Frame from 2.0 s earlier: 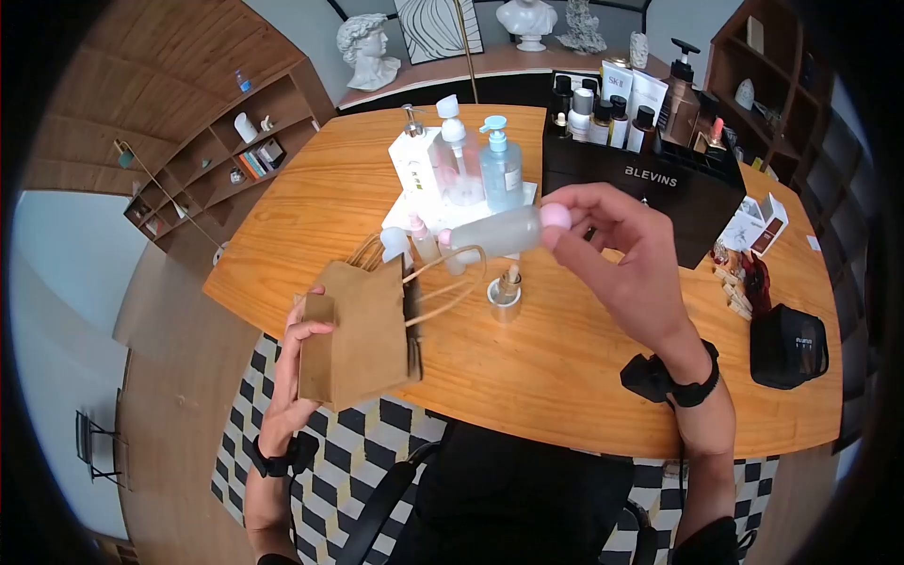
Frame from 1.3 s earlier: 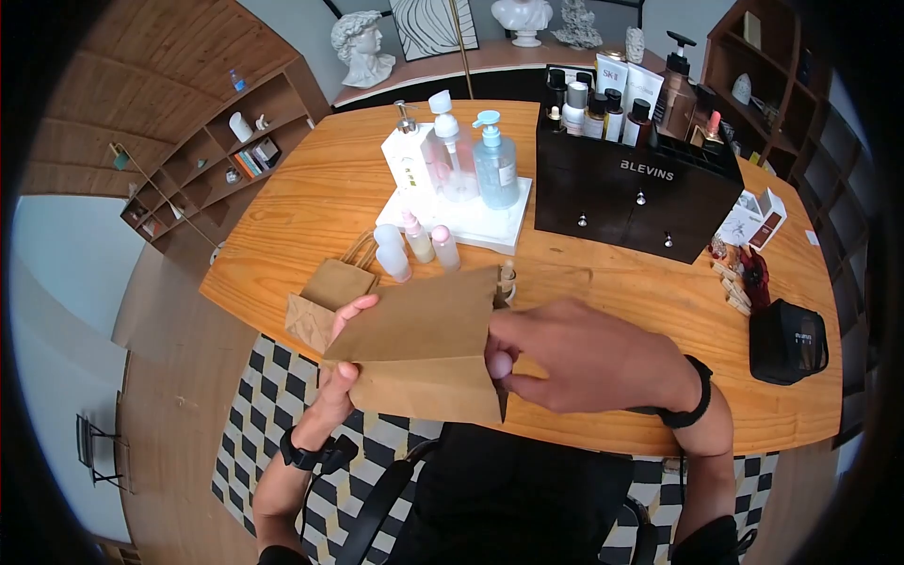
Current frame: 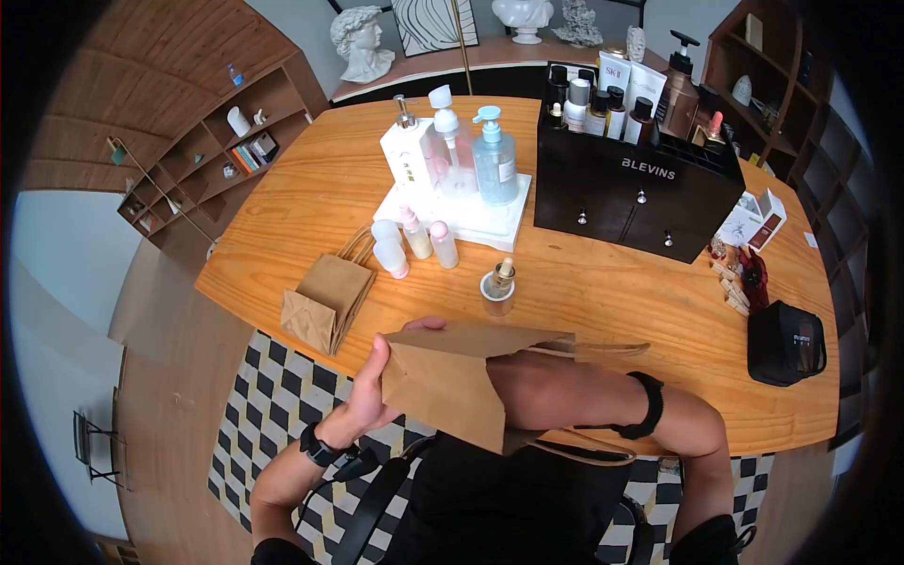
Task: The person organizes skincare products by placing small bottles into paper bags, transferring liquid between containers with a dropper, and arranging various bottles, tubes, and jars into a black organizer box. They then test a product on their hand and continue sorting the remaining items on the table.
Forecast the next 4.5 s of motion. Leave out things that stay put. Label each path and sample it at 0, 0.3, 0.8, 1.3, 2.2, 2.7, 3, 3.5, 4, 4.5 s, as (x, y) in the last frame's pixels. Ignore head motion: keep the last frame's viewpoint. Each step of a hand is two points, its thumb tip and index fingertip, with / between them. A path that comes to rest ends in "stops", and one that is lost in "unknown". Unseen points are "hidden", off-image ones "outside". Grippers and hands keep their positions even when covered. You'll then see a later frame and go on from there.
brown paper bag: (459, 379) (425, 365) (422, 347) (422, 373) (256, 241) (263, 244) stops
brown paper bag: (328, 298) (328, 298) (328, 298) (328, 298) (328, 298) (328, 298) (328, 298) (281, 291) (368, 355) (397, 359)
left hand: (375, 327)/(440, 321) (335, 315)/(407, 311) (341, 328)/(358, 307) (416, 404)/(382, 383) (226, 238)/(232, 258) (247, 284)/(234, 285) (313, 312)/(274, 284) (275, 330)/(232, 301) (333, 437)/(311, 319) (333, 418)/(352, 324)
right hand: (491, 403)/(475, 390) (521, 358)/(482, 350) (471, 356)/(481, 351) (465, 363)/(444, 346) (477, 357)/(474, 339) (489, 350)/(481, 328) (480, 351)/(478, 337) (485, 349)/(485, 338) (490, 294)/(479, 252) (495, 359)/(470, 361)

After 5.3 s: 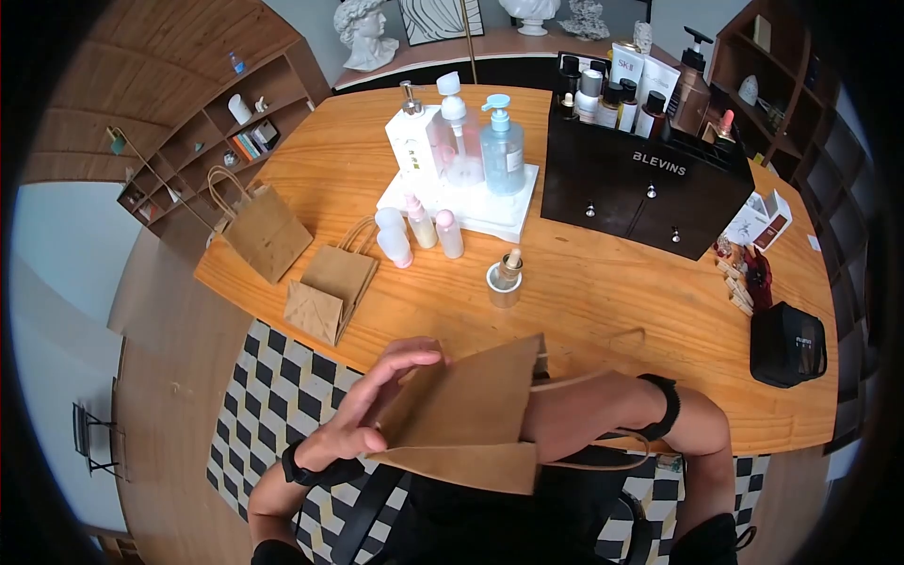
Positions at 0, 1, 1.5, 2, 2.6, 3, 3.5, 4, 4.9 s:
brown paper bag: (460, 417) (468, 421) (480, 406) (421, 357) (368, 305) stops
small frosted bottle: (451, 237) (451, 237) (451, 237) (451, 237) (451, 237) (451, 237) (447, 241) (478, 300) (488, 363)
round pink bottle cap: (445, 218) (445, 218) (445, 218) (445, 218) (445, 218) (445, 218) (446, 221) (475, 253) (502, 350)
left hand: (373, 451)/(438, 351) (363, 383)/(431, 339) (401, 454)/(373, 400) (391, 394)/(369, 372) (379, 358)/(345, 330) (362, 392)/(337, 393) (452, 400)/(448, 386) (478, 334)/(448, 296) (498, 379)/(491, 350)
right hand: (505, 459)/(481, 452) (531, 432)/(500, 415) (517, 440)/(496, 421) (514, 391)/(502, 376) (517, 312)/(518, 295) (512, 242)/(515, 234) (445, 230)/(448, 215) (467, 263)/(474, 251) (506, 358)/(503, 332)

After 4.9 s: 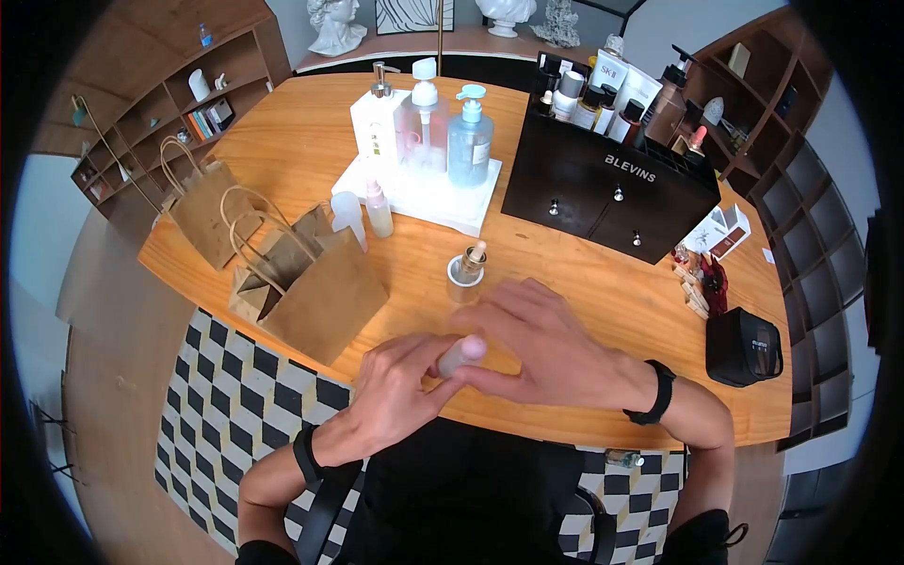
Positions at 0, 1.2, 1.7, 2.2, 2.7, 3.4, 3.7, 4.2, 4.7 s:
small frosted bottle: (452, 360) (447, 332) (434, 314) (429, 310) (432, 305) (434, 294) stops
round pink bottle cap: (473, 347) (472, 317) (512, 287) stops
gold-collared dropper: (473, 258) (473, 258) (473, 258) (473, 259) (472, 260) (480, 249) (485, 248) (489, 243) (476, 257)
left hand: (460, 377)/(453, 347) (457, 352)/(451, 318) (436, 337)/(429, 301) (436, 334)/(425, 298) (436, 327)/(425, 290) (438, 318)/(427, 283) stops
right hand: (475, 356)/(473, 328) (477, 328)/(467, 300) (515, 289)/(513, 278) (483, 255)/(483, 247) (477, 250)/(480, 249) (487, 243)/(490, 241) (492, 241)/(494, 241) (497, 237)/(498, 233) (482, 251)/(486, 252)

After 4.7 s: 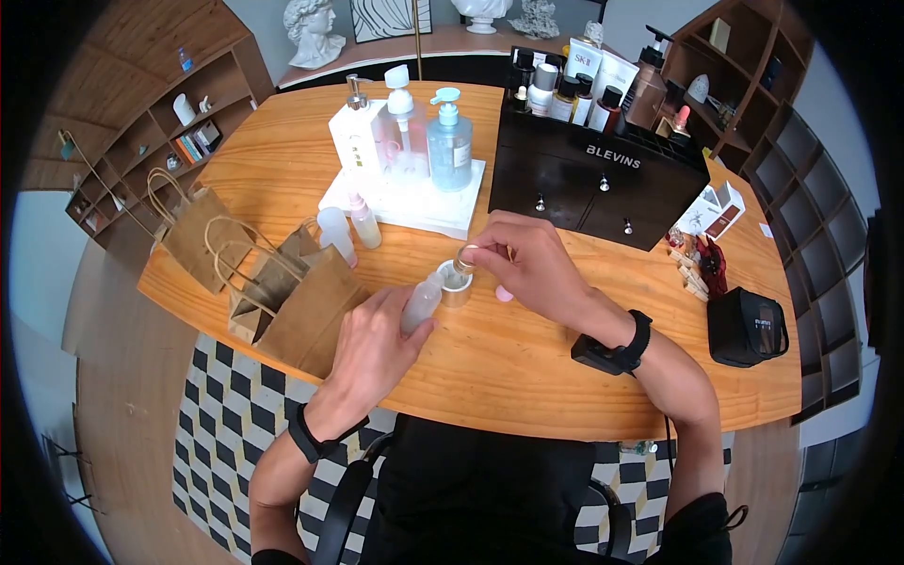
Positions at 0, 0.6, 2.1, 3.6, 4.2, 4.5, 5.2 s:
small frosted bottle: (422, 304) (425, 301) (432, 298) (419, 309) (446, 332) (445, 345) (438, 355)
round pink bottle cap: (504, 294) (504, 294) (504, 294) (504, 294) (486, 304) (472, 332) (465, 347)
left hand: (429, 326)/(415, 293) (432, 324)/(417, 291) (437, 321)/(422, 288) (426, 329)/(411, 296) (449, 353)/(441, 316) (449, 362)/(445, 327) (440, 374)/(438, 341)
right hand: (467, 256)/(471, 256) (476, 242)/(479, 237) (475, 236)/(472, 233) (498, 264)/(496, 255) (493, 315)/(484, 294) (480, 345)/(463, 324) (478, 365)/(458, 330)

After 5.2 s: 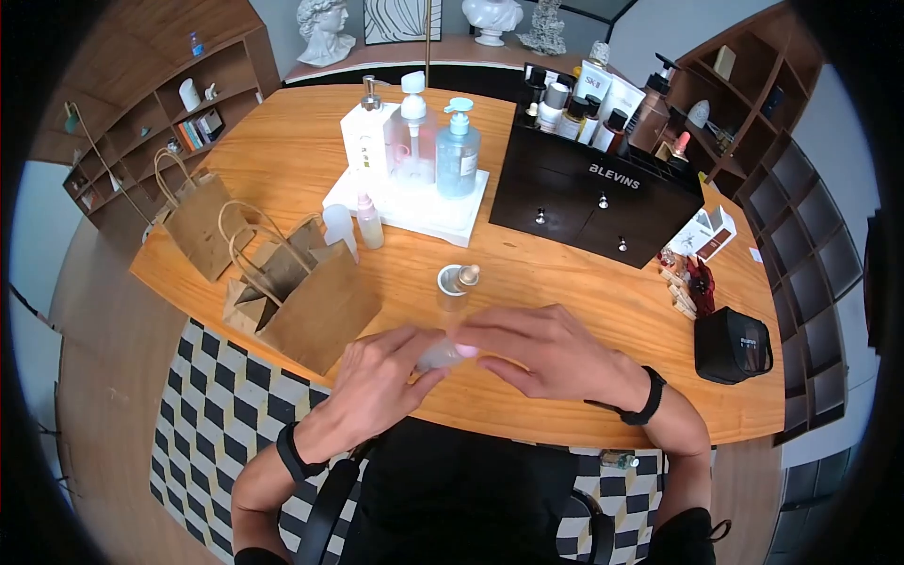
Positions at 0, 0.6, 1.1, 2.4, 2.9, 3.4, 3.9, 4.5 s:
brown paper bag: (318, 304) (318, 304) (318, 304) (314, 299) (327, 314) (316, 311) (293, 313) (270, 150)
small frosted bottle: (438, 355) (441, 364) (426, 381) (278, 271) (311, 289) hidden hidden hidden
round pink bottle cap: (466, 347) (467, 362) (448, 378) (294, 237) (315, 276) hidden hidden hidden
left hand: (438, 375)/(438, 341) (437, 383)/(443, 349) (428, 395)/(427, 363) (295, 358)/(279, 328) (306, 343)/(291, 334) (301, 344)/(285, 334) (271, 316)/(259, 317) (245, 131)/(245, 136)
right hand: (477, 366)/(461, 330) (477, 371)/(470, 346) (460, 396)/(455, 363) (304, 243)/(295, 215) (326, 277)/(338, 268) (317, 262)/(299, 263) (404, 261)/(376, 257) (457, 264)/(432, 260)

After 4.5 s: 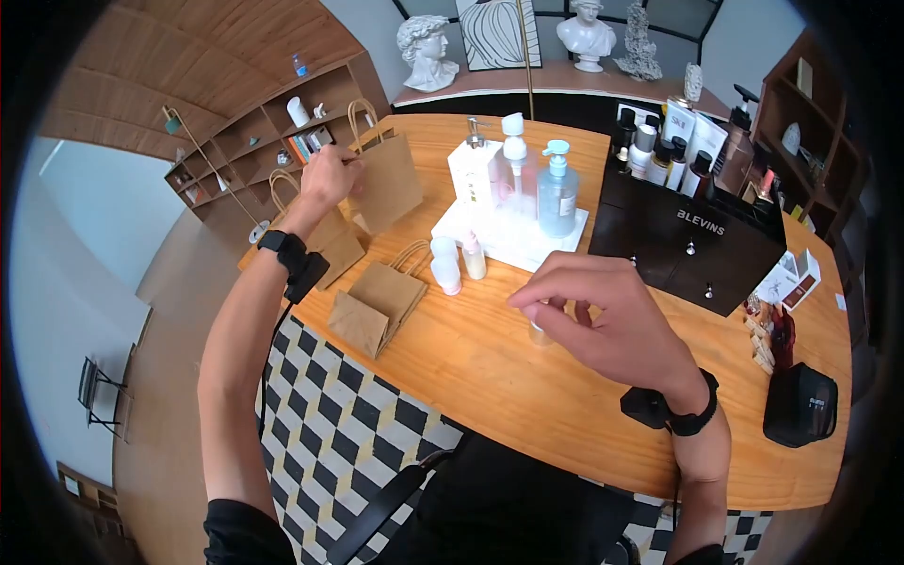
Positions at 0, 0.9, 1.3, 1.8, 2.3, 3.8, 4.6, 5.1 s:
brown paper bag: (381, 184) (375, 203) stops
brown paper bag: (377, 305) (377, 305) (377, 305) (362, 290) (399, 352) (488, 408) (486, 420) (476, 408)
left hand: (357, 162)/(357, 166) (325, 144)/(292, 123) (375, 304)/(344, 258) (372, 328)/(315, 276) (398, 428)/(357, 325) (410, 427)/(439, 335) (444, 472)/(420, 433) (432, 427)/(417, 406)
right hand: (536, 308)/(516, 302) (538, 311)/(520, 309) (531, 311)/(518, 309) (528, 320)/(515, 318) (508, 315)/(501, 296) (541, 452)/(525, 430) (497, 446)/(491, 444) (505, 458)/(487, 440)

